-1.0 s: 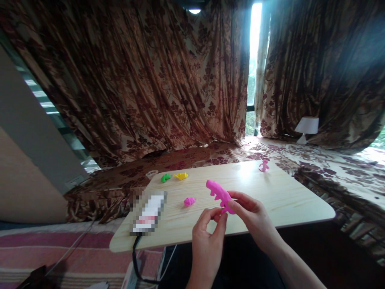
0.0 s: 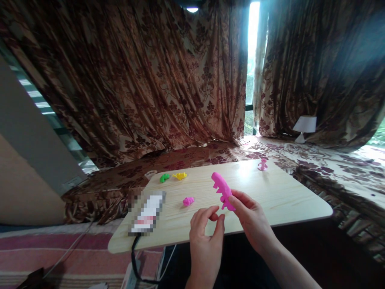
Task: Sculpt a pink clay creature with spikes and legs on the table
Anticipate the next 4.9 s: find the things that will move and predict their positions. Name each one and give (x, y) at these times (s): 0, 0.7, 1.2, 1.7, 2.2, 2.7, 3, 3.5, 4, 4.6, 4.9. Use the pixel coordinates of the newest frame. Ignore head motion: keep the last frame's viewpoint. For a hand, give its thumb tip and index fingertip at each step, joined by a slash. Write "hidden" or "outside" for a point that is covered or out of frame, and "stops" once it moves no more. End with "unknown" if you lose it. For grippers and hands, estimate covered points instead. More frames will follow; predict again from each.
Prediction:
long pink clay creature body with spikes: (224, 190) (220, 194) (218, 195) (218, 196) (217, 199) (214, 202) (219, 199) stops
left hand: (221, 217)/(220, 208) (221, 216)/(224, 209) (222, 216)/(226, 211) (216, 209)/(220, 209) (212, 207)/(219, 217) (215, 209)/(220, 213) (215, 209)/(217, 213) (219, 211)/(220, 215) (218, 210)/(219, 211) (212, 206)/(218, 220) (213, 207)/(217, 216)
right hand: (231, 198)/(226, 191) (227, 199)/(223, 195) (227, 200)/(222, 197) (226, 201)/(221, 195) (224, 204)/(220, 200) (223, 208)/(219, 205) (225, 204)/(221, 200) stops

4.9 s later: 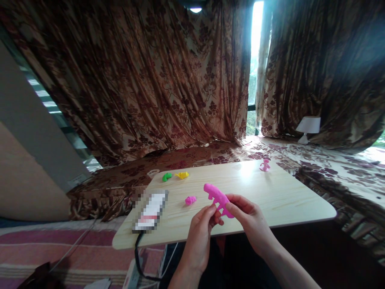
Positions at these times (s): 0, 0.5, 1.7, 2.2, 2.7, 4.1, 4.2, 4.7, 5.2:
long pink clay creature body with spikes: (220, 198) (220, 199) (221, 200) (220, 201) (222, 200) (226, 215) (228, 215) (232, 218) (229, 216)
left hand: (215, 206)/(219, 215) (216, 207)/(221, 213) (216, 205)/(212, 200) (214, 204)/(213, 205) (209, 204)/(209, 200) (217, 207)/(221, 209) (218, 209)/(222, 211) (219, 208)/(224, 210) (219, 207)/(222, 212)
right hand: (228, 203)/(224, 199) (227, 204)/(223, 200) (227, 205)/(224, 201) (227, 206)/(223, 202) (229, 204)/(224, 201) (223, 200)/(222, 208) (224, 201)/(224, 210) (226, 204)/(227, 217) (228, 204)/(220, 201)

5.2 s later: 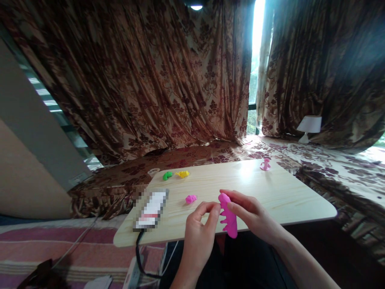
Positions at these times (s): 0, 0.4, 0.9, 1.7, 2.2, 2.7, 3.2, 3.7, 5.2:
left hand: (219, 205)/(223, 210) (218, 205)/(223, 218) (221, 207)/(224, 213) (220, 208)/(223, 210) (220, 210)/(222, 202) (220, 209)/(226, 206) (215, 211)/(218, 204) (228, 215)/(230, 217) (216, 212)/(219, 215)
right hand: (229, 203)/(221, 199) (230, 206)/(220, 201) (227, 204)/(219, 201) (226, 204)/(219, 202) (230, 199)/(223, 198) (229, 200)/(221, 203) (234, 196)/(226, 196) (232, 199)/(224, 200) (220, 207)/(214, 197)

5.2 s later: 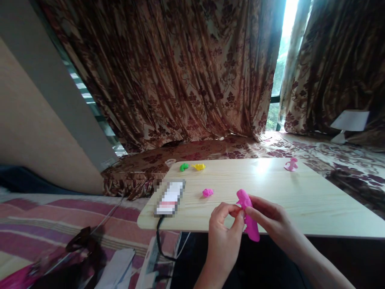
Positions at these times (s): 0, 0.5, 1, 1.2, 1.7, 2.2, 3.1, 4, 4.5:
long pink clay creature body with spikes: (248, 215) (225, 195) (215, 180) (212, 179) (208, 178) (205, 176) (218, 172) (231, 177) (241, 192)
left hand: (241, 211)/(243, 214) (219, 194)/(222, 195) (211, 184)/(213, 180) (208, 182)/(210, 179) (204, 180)/(206, 179) (201, 176)/(203, 180) (214, 175)/(215, 173) (229, 184)/(229, 185) (237, 199)/(238, 205)
right hand: (248, 207)/(239, 195) (224, 187)/(220, 183) (213, 174)/(211, 172) (211, 173)/(209, 172) (207, 173)/(205, 173) (205, 171)/(203, 170) (218, 167)/(214, 163) (231, 171)/(226, 166) (243, 189)/(238, 181)

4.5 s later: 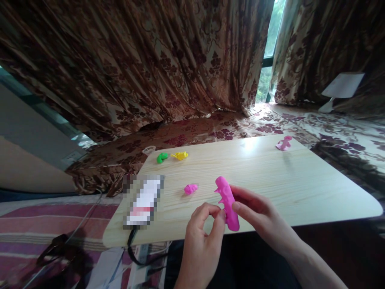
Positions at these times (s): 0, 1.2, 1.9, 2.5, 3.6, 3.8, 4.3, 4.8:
long pink clay creature body with spikes: (229, 203) outside outside outside outside (274, 283) (260, 272) (263, 267)
left hand: (224, 213)/(225, 222) outside outside outside outside outside outside outside

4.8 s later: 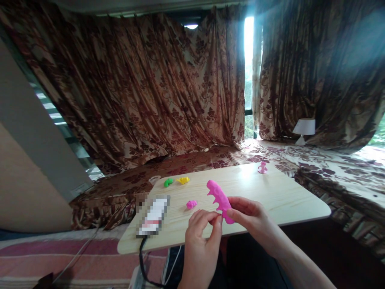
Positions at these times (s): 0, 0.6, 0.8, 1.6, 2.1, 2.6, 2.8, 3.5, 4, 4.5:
long pink clay creature body with spikes: (222, 201) (221, 204) (219, 205) (222, 209) (222, 216) (219, 217) (221, 218) (220, 221) (220, 226) (219, 221)
left hand: (221, 218)/(223, 221) (214, 206)/(214, 203) (211, 206)/(214, 205) (222, 205)/(220, 199) (225, 209)/(222, 200) (218, 207)/(219, 200) (220, 207)/(221, 201) (218, 209)/(221, 204) (220, 211)/(230, 212) (219, 211)/(220, 204)
right hand: (228, 212)/(219, 202) (233, 200)/(227, 197) (233, 205)/(228, 199) (228, 208)/(224, 203) (231, 205)/(229, 210) (229, 206)/(227, 210) (229, 207)/(228, 209) (233, 212)/(230, 205) (233, 214)/(223, 211) (235, 213)/(231, 207)

